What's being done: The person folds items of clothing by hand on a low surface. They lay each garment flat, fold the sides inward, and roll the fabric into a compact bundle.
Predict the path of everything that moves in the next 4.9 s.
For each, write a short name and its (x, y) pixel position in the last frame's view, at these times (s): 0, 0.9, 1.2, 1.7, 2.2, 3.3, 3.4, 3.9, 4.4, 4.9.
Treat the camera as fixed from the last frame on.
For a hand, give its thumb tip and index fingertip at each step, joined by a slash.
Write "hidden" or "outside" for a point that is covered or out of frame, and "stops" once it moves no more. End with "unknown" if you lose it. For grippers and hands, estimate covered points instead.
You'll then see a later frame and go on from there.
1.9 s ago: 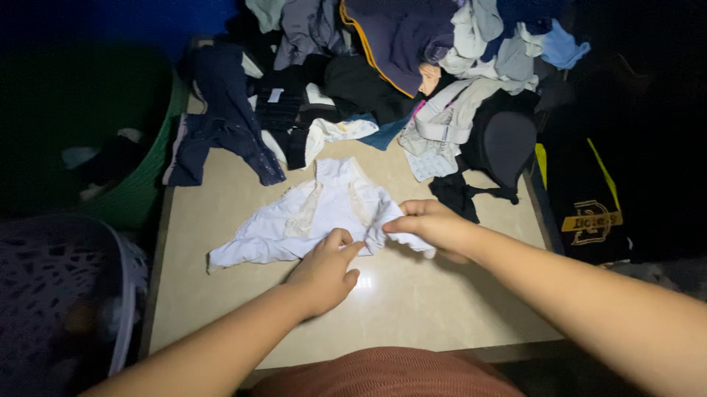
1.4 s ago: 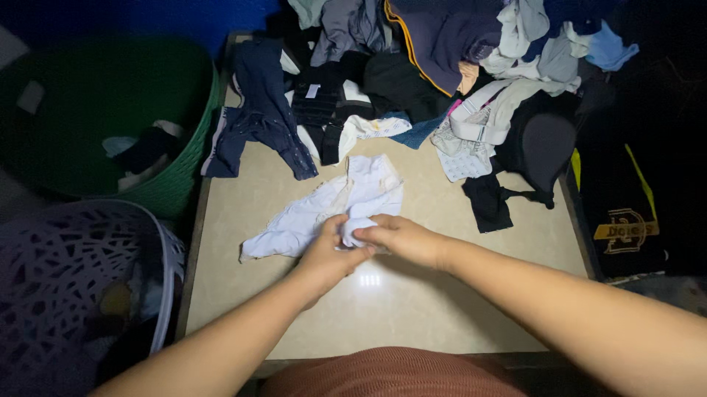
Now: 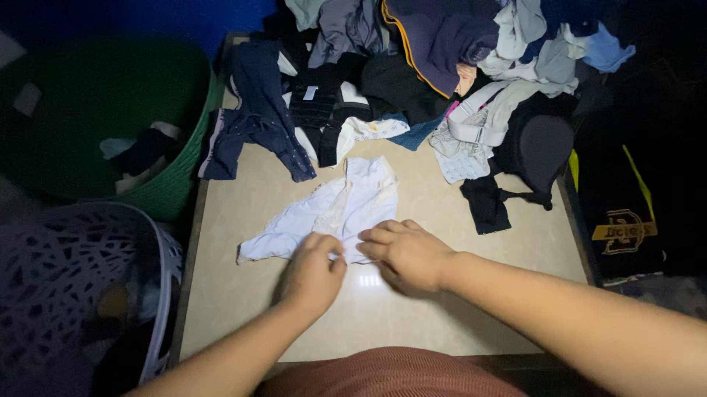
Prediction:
pale lavender underwear: (337, 215) (348, 209) (363, 207) (365, 211) (374, 207) (370, 215) (370, 214) (370, 216) stops
left hand: (340, 261)/(337, 253) (328, 220)/(320, 222) (359, 250)/(355, 239) (358, 256)/(360, 234) (363, 259)/(389, 225) (361, 272)/(363, 258) (361, 272)/(363, 257) (343, 281)/(368, 257) (346, 272)/(366, 257) (347, 263)/(362, 246)
right hand: (380, 265)/(359, 248) (380, 274)/(358, 250) (367, 262)/(361, 250) (390, 243)/(391, 243) (407, 253)/(402, 248) (385, 249)/(385, 246) (381, 259)/(380, 253) (402, 271)/(375, 252) (398, 264)/(385, 248) (393, 251)/(380, 234)

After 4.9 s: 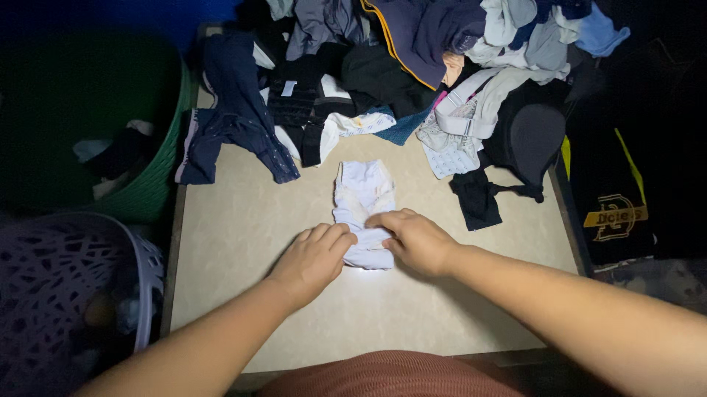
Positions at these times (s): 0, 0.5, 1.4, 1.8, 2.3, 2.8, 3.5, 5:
pale lavender underwear: (363, 214) (363, 209) (362, 201) (364, 194) (357, 193) (330, 173) (356, 153) (364, 146)
left hand: (339, 259)/(353, 241) (344, 241)/(349, 221) (351, 207)/(343, 202) (352, 198)/(333, 196) (337, 228)/(345, 228) (347, 163)/(367, 160) (341, 109)/(375, 115) (356, 129)/(353, 94)
right hand: (386, 245)/(371, 228) (388, 274)/(377, 228) (386, 223)/(367, 206) (374, 237)/(357, 202) (376, 217)/(362, 190) (358, 193)/(344, 163) (362, 155)/(368, 154) (411, 114)/(404, 122)

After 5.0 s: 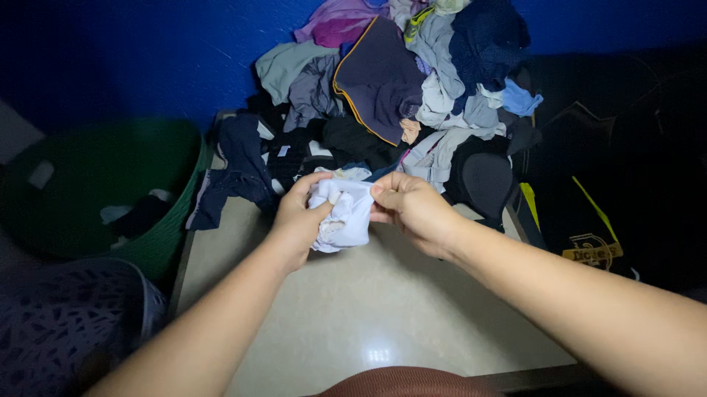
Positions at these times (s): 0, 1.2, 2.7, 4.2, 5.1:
pale lavender underwear: (342, 214) (365, 189) (383, 182) (385, 179) (386, 175)
left hand: (336, 201)/(333, 176) (360, 190)/(351, 176) (371, 185)/(370, 176) (377, 171)/(362, 143) (378, 175)/(387, 150)
right hand: (375, 187)/(371, 193) (372, 178)/(375, 174) (392, 174)/(396, 160) (399, 176)/(391, 147) (402, 165)/(399, 143)

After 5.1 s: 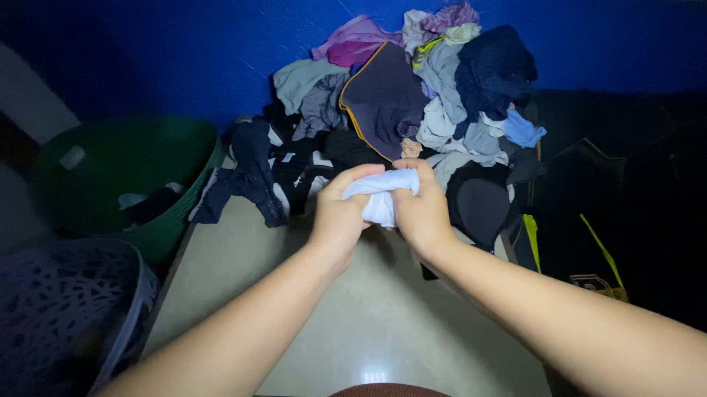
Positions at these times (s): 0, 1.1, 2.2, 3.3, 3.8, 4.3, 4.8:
pale lavender underwear: (380, 193) (398, 197) (404, 209) (414, 204) (374, 208) (324, 203) (241, 190)
left hand: (371, 192)/(382, 170) (374, 203)/(364, 177) (390, 186)/(379, 183) (411, 201)/(415, 192) (370, 192)/(366, 185) (330, 204)/(338, 190) (241, 204)/(254, 212)
right hand: (396, 185)/(396, 165) (428, 203)/(414, 165) (404, 199)/(405, 189) (423, 195)/(408, 179) (396, 214)/(378, 182) (360, 193)/(354, 169) (305, 192)/(318, 173)

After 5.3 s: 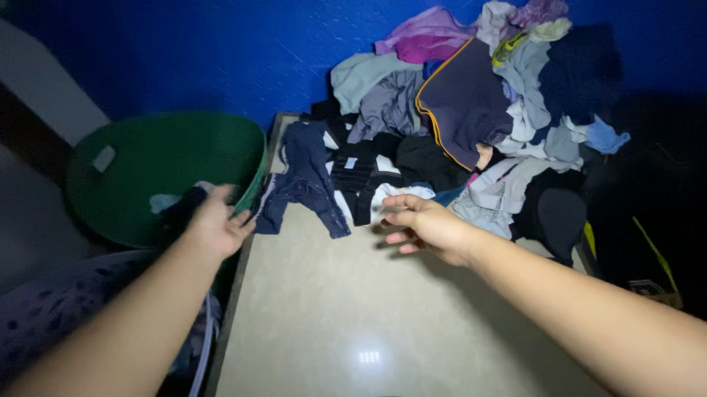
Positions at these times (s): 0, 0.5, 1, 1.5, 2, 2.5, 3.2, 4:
pale lavender underwear: (259, 207) (205, 214) stops
navy dotted briefs: (302, 180) (308, 177) (331, 206) (459, 242) (499, 265) (482, 263) (571, 311) (486, 251)
left hand: (229, 185)/(236, 188) (289, 231)/(280, 219) (399, 234)/(399, 230) (421, 252)/(411, 231) (446, 215)/(446, 218) (416, 246)/(405, 226) (484, 160)/(521, 189) (358, 209)/(369, 203)
right hand: (389, 217)/(382, 205) (405, 226)/(395, 221) (390, 252)/(389, 217) (472, 205)/(460, 206) (508, 238)/(491, 198) (545, 232)/(533, 221) (532, 241)/(494, 224) (564, 207)/(550, 185)

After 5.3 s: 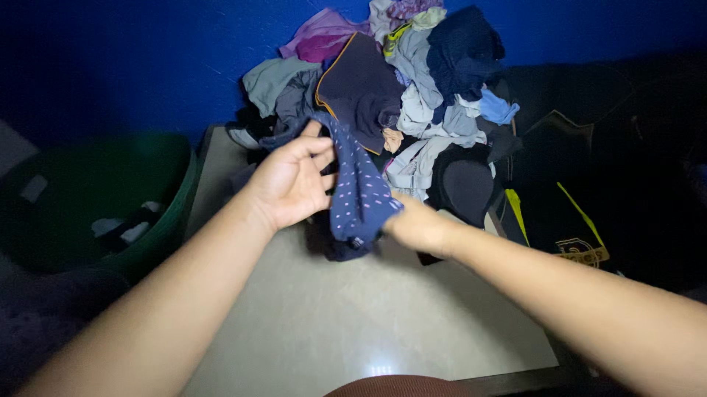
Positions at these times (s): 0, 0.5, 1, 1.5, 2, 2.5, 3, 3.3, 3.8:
navy dotted briefs: (357, 198) (367, 201) (352, 191) (349, 195) (334, 198) (325, 211) (323, 180) (321, 203) (319, 191)
left hand: (326, 144)/(329, 117) (396, 226)/(352, 131) (318, 165)/(305, 133) (255, 152)/(249, 136) (211, 162)/(214, 160) (178, 174)/(191, 166) (192, 177)/(195, 167) (210, 174)/(203, 162) (171, 178)/(184, 166)
right hand: (367, 220)/(356, 211) (385, 161)/(378, 151) (390, 186)/(388, 153) (443, 151)/(442, 149) (429, 157)/(419, 152) (472, 179)/(445, 189) (464, 158)/(432, 158) (453, 172)/(417, 151) (457, 163)/(420, 165)

